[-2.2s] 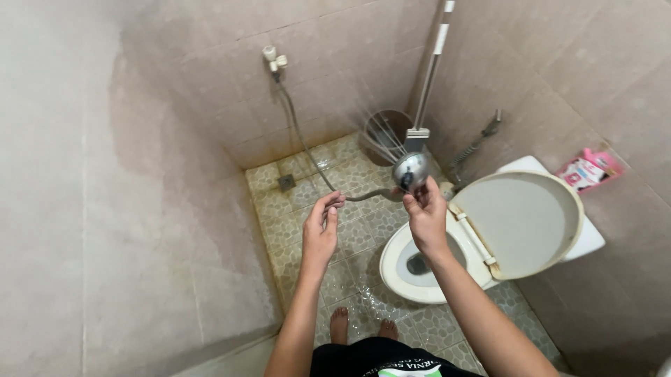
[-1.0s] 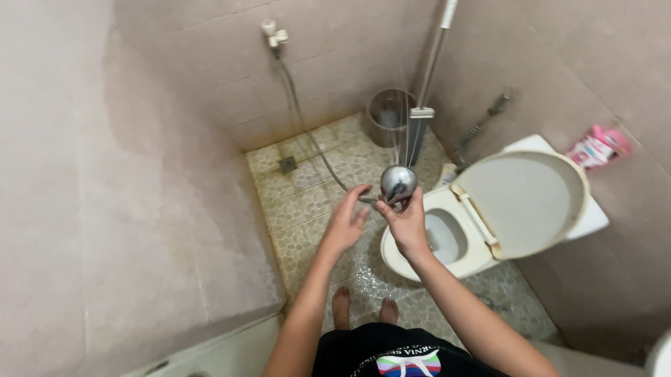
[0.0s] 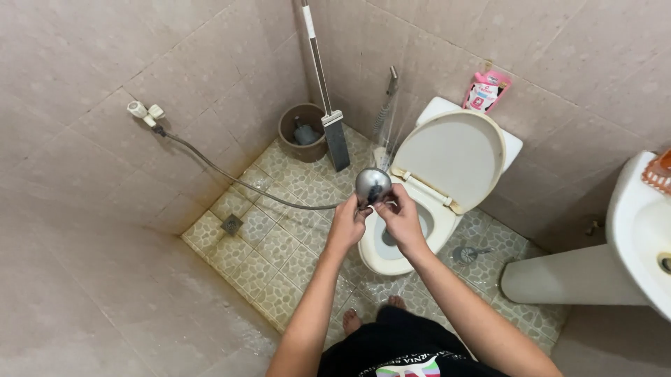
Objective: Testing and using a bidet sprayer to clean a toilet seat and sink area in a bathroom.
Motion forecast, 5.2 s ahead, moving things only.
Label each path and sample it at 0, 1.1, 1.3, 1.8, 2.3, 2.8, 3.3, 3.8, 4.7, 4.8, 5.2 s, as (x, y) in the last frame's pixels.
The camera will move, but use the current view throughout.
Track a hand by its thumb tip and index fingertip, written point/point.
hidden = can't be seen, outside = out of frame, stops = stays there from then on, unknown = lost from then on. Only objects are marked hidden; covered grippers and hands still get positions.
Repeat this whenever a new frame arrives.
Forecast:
chrome shower head with hose: (372, 186) (368, 102) (369, 94) (350, 87) (343, 91) (370, 125) (366, 204) (354, 243) (358, 139) (353, 123) (330, 78)
left hand: (365, 209)/(367, 195) (358, 122)/(360, 112) (361, 115)/(365, 106) (336, 106)/(339, 99) (335, 112)/(337, 106) (353, 142)/(360, 137) (337, 207)/(349, 205) (325, 239)/(336, 238) (340, 153)/(346, 147) (338, 139)/(343, 132) (322, 97)/(326, 88)
right hand: (375, 204)/(380, 195) (371, 107)/(366, 101) (371, 99)/(367, 96) (345, 96)/(344, 95) (336, 93)/(336, 93) (359, 131)/(359, 130) (349, 207)/(352, 207) (335, 240)/(338, 241) (346, 149)/(347, 144) (343, 132)/(347, 128) (326, 88)/(329, 82)

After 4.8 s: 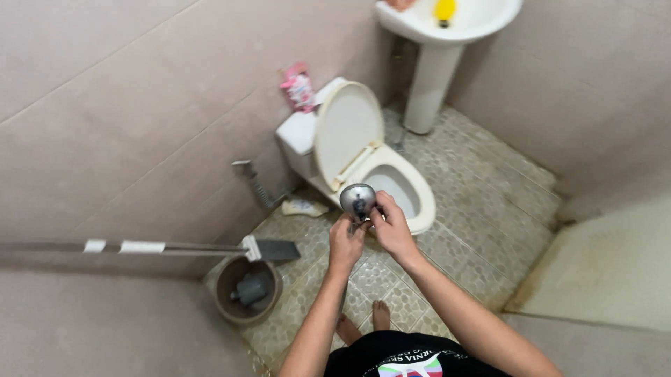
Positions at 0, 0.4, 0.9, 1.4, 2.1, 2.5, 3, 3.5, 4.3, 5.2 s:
chrome shower head with hose: (358, 200) (292, 220) (269, 238) (276, 300) (275, 315) (264, 310) outside outside outside outside
left hand: (368, 221)/(361, 214) (310, 233)/(301, 227) (290, 244)/(280, 242) (303, 292)/(293, 294) (301, 320)/(292, 315) (295, 306)/(286, 306) outside outside outside outside
right hand: (371, 211)/(368, 205) (312, 223)/(307, 219) (288, 233)/(275, 228) (292, 286)/(290, 287) (263, 292)/(249, 289) (260, 289)/(251, 294) outside outside outside outside

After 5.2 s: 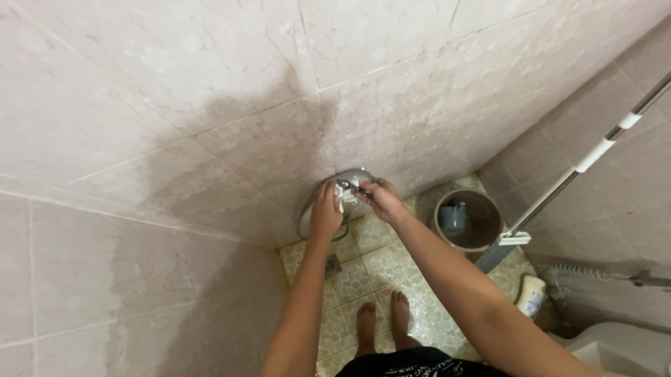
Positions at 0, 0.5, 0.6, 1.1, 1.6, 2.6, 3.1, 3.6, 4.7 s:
chrome shower head with hose: (362, 183) (403, 176) (398, 189) (371, 191) (359, 199) (408, 226) hidden hidden hidden
left hand: (337, 197)/(334, 180) (332, 205)/(332, 182) (332, 203)/(330, 182) (332, 200)/(327, 187) (338, 202)/(326, 185) (555, 325)/(557, 325) outside outside outside
right hand: (362, 181)/(365, 178) (416, 172)/(406, 173) (410, 184)/(397, 185) (390, 198)/(397, 195) (404, 206)/(402, 207) (604, 352)/(603, 349) outside outside outside

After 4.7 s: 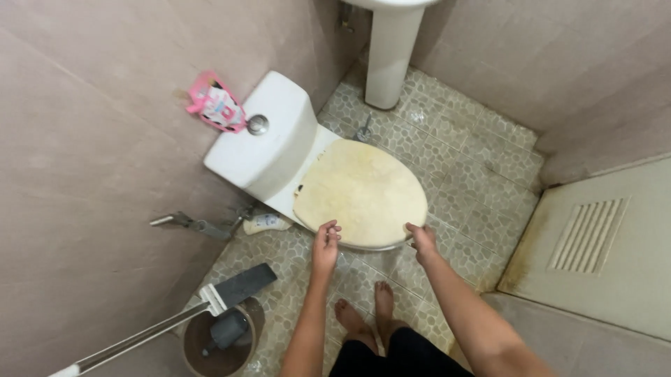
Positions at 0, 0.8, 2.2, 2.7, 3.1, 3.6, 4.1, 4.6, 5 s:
cream toilet lid: (362, 194) (350, 205) stops
cream cleaner bottle with blue cap: (266, 223) (266, 223) (261, 228) (268, 228) (260, 244) (275, 222) (305, 189) (302, 175) (300, 173)
left hand: (333, 228)/(336, 221) (334, 241)/(335, 234) (261, 263)/(254, 257) (266, 263)/(260, 256) (258, 262)/(253, 254) (261, 244)/(257, 233) (271, 214)/(272, 203) (271, 200)/(273, 189) (277, 192)/(277, 183)
right hand: (408, 223)/(414, 222) (394, 227)/(398, 218) (276, 239)/(277, 220) (283, 243)/(278, 222) (278, 263)/(278, 238) (300, 242)/(292, 208) (328, 198)/(312, 171) (323, 171)/(303, 163) (312, 173)/(311, 166)

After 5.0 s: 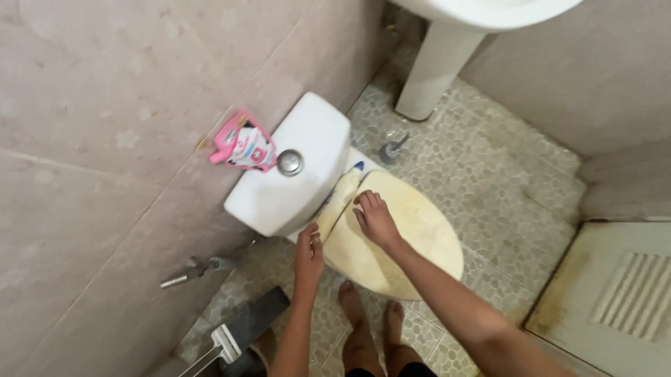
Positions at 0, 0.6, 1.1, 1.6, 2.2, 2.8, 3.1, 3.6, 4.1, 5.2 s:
gray toilet brush in holder: (391, 151) (391, 151) (391, 151) (391, 151) (391, 151) (391, 151) (388, 147) (396, 150) (426, 170) (369, 222)
left hand: (316, 237)/(315, 224) (418, 248)/(424, 242) (485, 241)/(489, 230) (490, 189)/(495, 179) (488, 153)/(486, 140) (433, 161)/(416, 160) (414, 161)/(395, 164) (418, 165)/(403, 163) (439, 189)/(419, 186) (446, 264)/(437, 267)
right hand: (356, 214)/(356, 205) (482, 226)/(491, 214) (570, 218)/(577, 200) (555, 145)/(560, 115) (513, 115)/(500, 83) (436, 142)/(419, 118) (399, 151)/(384, 130) (405, 155)/(393, 144) (441, 176)/(414, 161) (413, 216)/(411, 213)

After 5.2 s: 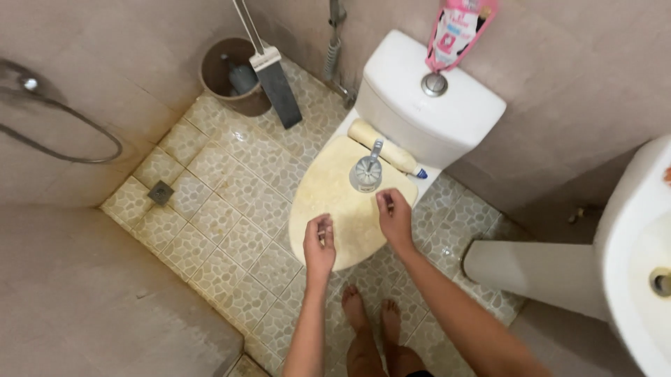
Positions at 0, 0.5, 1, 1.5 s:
left hand: (328, 227)/(326, 217) (349, 257)/(346, 250) (397, 271)/(405, 264) (599, 312)/(602, 306)
right hand: (378, 195)/(380, 196) (391, 237)/(390, 234) (459, 247)/(456, 241) outside

